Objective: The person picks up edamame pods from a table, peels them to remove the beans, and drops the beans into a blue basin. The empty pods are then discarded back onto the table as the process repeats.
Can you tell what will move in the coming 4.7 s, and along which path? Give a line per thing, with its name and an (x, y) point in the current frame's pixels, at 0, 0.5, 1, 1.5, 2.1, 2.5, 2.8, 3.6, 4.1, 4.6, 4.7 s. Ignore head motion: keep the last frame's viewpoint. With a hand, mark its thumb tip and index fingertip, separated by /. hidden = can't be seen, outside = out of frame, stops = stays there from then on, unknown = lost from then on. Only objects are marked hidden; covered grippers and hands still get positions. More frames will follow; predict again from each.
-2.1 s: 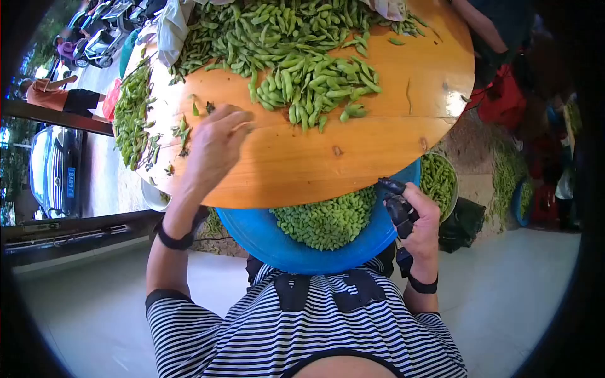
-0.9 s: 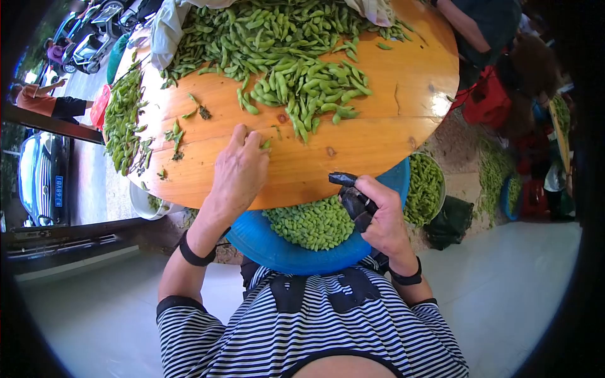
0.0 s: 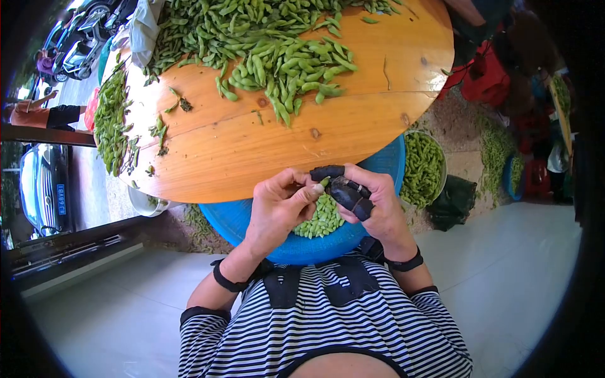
green edamame pod: (324, 182) (326, 182) (331, 185) (322, 184) (322, 193) (342, 191) hidden hidden hidden hidden hidden
green edamame pod: hidden hidden hidden hidden hidden hidden hidden (297, 144) (204, 148) (218, 169) (218, 169)
left hand: (317, 185)/(314, 188) (314, 180)/(317, 187) (319, 187)/(315, 196) (315, 179)/(311, 188) (324, 196)/(329, 194) (326, 212)/(336, 209) (269, 135)/(281, 120) (288, 148)/(291, 149) (196, 151)/(201, 146) (198, 159)/(200, 148) (211, 152)/(210, 143)
right hand: (338, 196)/(332, 192) (339, 211)/(336, 200) (343, 197)/(339, 198) (337, 205)/(337, 193) (339, 211)/(340, 194) (358, 206)/(361, 197) (454, 184)/(452, 169) (352, 175)/(346, 160) (350, 178)/(347, 171) (359, 187)/(351, 174) (355, 188)/(349, 177)

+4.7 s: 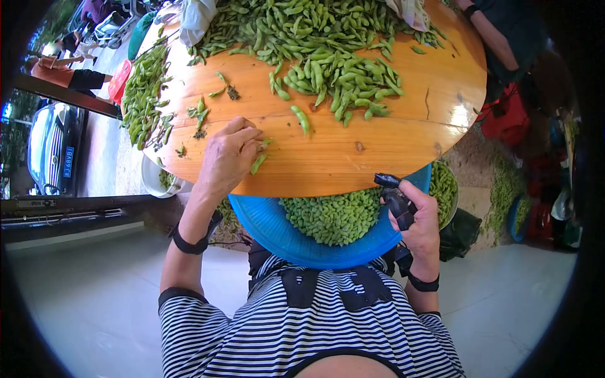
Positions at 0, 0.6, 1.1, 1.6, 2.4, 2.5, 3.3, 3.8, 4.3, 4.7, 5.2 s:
green edamame pod: (265, 144) (353, 199) (364, 197) (361, 211) hidden hidden hidden hidden hidden hidden hidden
green edamame pod: (302, 118) (302, 118) (302, 118) (302, 118) (302, 118) (302, 118) (302, 118) (308, 121) (368, 183) (373, 189) (367, 197)
left hand: (256, 145)/(257, 136) (350, 202)/(346, 195) (359, 201)/(355, 191) (358, 211)/(347, 203) (343, 214)/(349, 207) (335, 211)/(339, 202) (190, 147)/(189, 137) (295, 121)/(301, 115) (355, 191)/(352, 185) (361, 193)/(354, 185) (368, 204)/(365, 186)
right hand: (389, 204)/(384, 193) (369, 222)/(365, 206) (376, 215)/(370, 212) (371, 224)/(370, 218) (388, 213)/(394, 206) (383, 214)/(391, 209) (407, 207)/(407, 204) (388, 211)/(391, 205) (379, 203)/(371, 196) (386, 201)/(376, 194) (378, 220)/(378, 203)

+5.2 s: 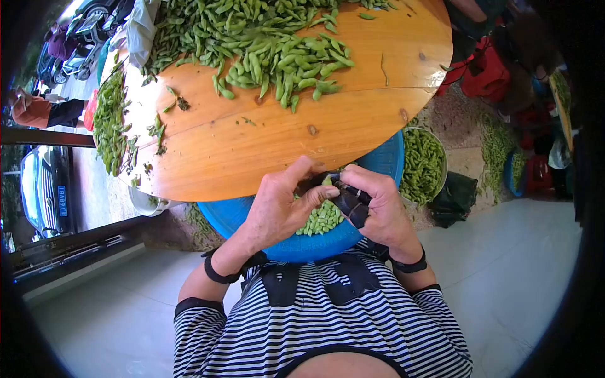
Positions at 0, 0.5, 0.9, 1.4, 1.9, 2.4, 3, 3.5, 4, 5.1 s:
green edamame pod: (328, 181) (325, 183) (316, 182) (314, 168) (321, 175) (315, 218) hidden hidden hidden hidden
small heap of edamame pods: (287, 66) (287, 66) (287, 66) (287, 66) (287, 66) (287, 66) (287, 66) (287, 66) (287, 66) (282, 106)
left hand: (327, 190)/(322, 171) (326, 185)/(327, 174) (307, 192)/(325, 171) (321, 186)/(331, 169) (312, 179)/(328, 179) (303, 222)/(330, 204) (314, 259)/(329, 257) (274, 192)/(286, 181) (229, 83)/(222, 62) (251, 67)/(254, 46)
right hand: (342, 205)/(338, 187) (337, 205)/(334, 183) (335, 205)/(330, 184) (325, 203)/(328, 172) (342, 181)/(336, 181) (365, 205)/(363, 187) (410, 181)/(410, 160) (431, 106)/(428, 86) (391, 70)/(379, 52) (332, 59)/(317, 44)

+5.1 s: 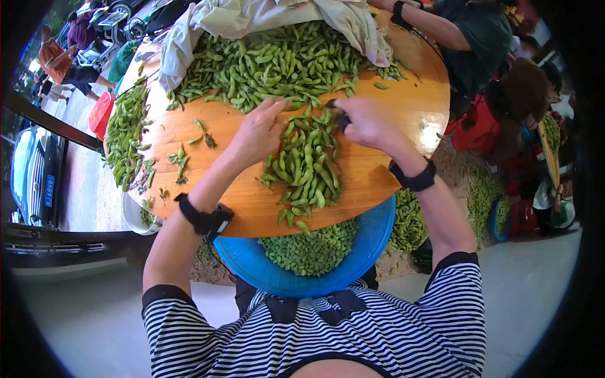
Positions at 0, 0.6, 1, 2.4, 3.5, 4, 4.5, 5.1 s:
small heap of edamame pods: (305, 163) (302, 177) stops
green edamame pod: hidden hidden hidden (319, 225) (329, 240) (326, 241) (323, 243) hidden
left hand: (283, 122)/(287, 103) (268, 145)/(264, 138) (278, 159)/(277, 151) (315, 232)/(316, 221) (328, 243)/(320, 247) (325, 244)/(323, 249) (325, 248)/(335, 240) (277, 231)/(289, 220)
right hand: (351, 126)/(340, 110) (368, 171)/(360, 156) (361, 208)/(354, 185) (352, 238)/(344, 228) (341, 261)/(337, 247) (343, 256)/(340, 243) (338, 262)/(339, 246) (424, 234)/(426, 216)

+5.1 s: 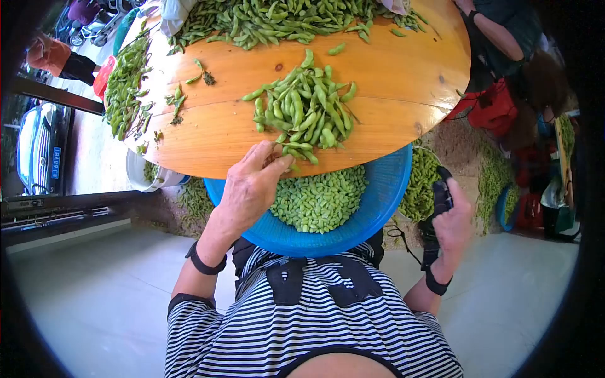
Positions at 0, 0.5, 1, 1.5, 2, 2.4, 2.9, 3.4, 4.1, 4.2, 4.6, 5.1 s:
green edamame pod: (292, 166) (345, 179) (341, 192) (331, 193) hidden hidden hidden hidden hidden hidden hidden hidden
green edamame pod: hidden hidden hidden hidden hidden hidden (341, 173) (344, 188) (344, 196) (344, 198) (346, 198) (347, 189)
left hand: (275, 174)/(289, 161) (333, 184)/(330, 185) (330, 187)/(336, 196) (327, 196)/(332, 176) (289, 148)/(293, 138) (289, 147)/(293, 138) (330, 183)/(327, 180) (338, 200)/(329, 200) (352, 209)/(342, 195) (347, 205)/(344, 191) (342, 206)/(346, 190) (345, 197)/(363, 182)
right hand: (441, 196)/(445, 175) (356, 204)/(346, 191) (350, 208)/(351, 200) (349, 216)/(349, 193) (446, 205)/(447, 190) (364, 190)/(365, 172) (356, 191)/(348, 189) (354, 199)/(347, 192) (359, 218)/(359, 205) (360, 217)/(358, 204) (365, 217)/(362, 203) (351, 213)/(361, 192)

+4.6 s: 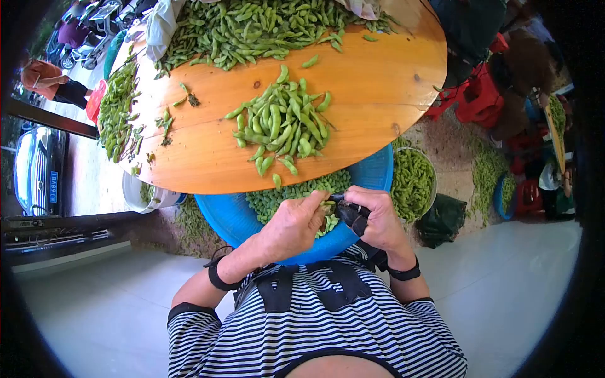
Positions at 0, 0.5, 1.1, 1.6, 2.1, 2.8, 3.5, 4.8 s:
short green edamame pod: (277, 180) (277, 180) (277, 180) (317, 197) (324, 204) (329, 206) hidden hidden
green edamame pod: hidden hidden hidden hidden hidden hidden (312, 187) (323, 202)
left hand: (324, 210)/(327, 195) (327, 202)/(344, 186) (271, 188)/(269, 178) (314, 199)/(312, 199) (319, 204)/(316, 210) (319, 210)/(327, 211) (305, 189)/(307, 183) (317, 201)/(323, 204)
right hand: (348, 219)/(344, 206) (334, 217)/(341, 195) (439, 202)/(441, 182) (329, 218)/(330, 202) (335, 220)/(334, 206) (343, 210)/(352, 203) (349, 208)/(350, 198) (334, 218)/(330, 202)

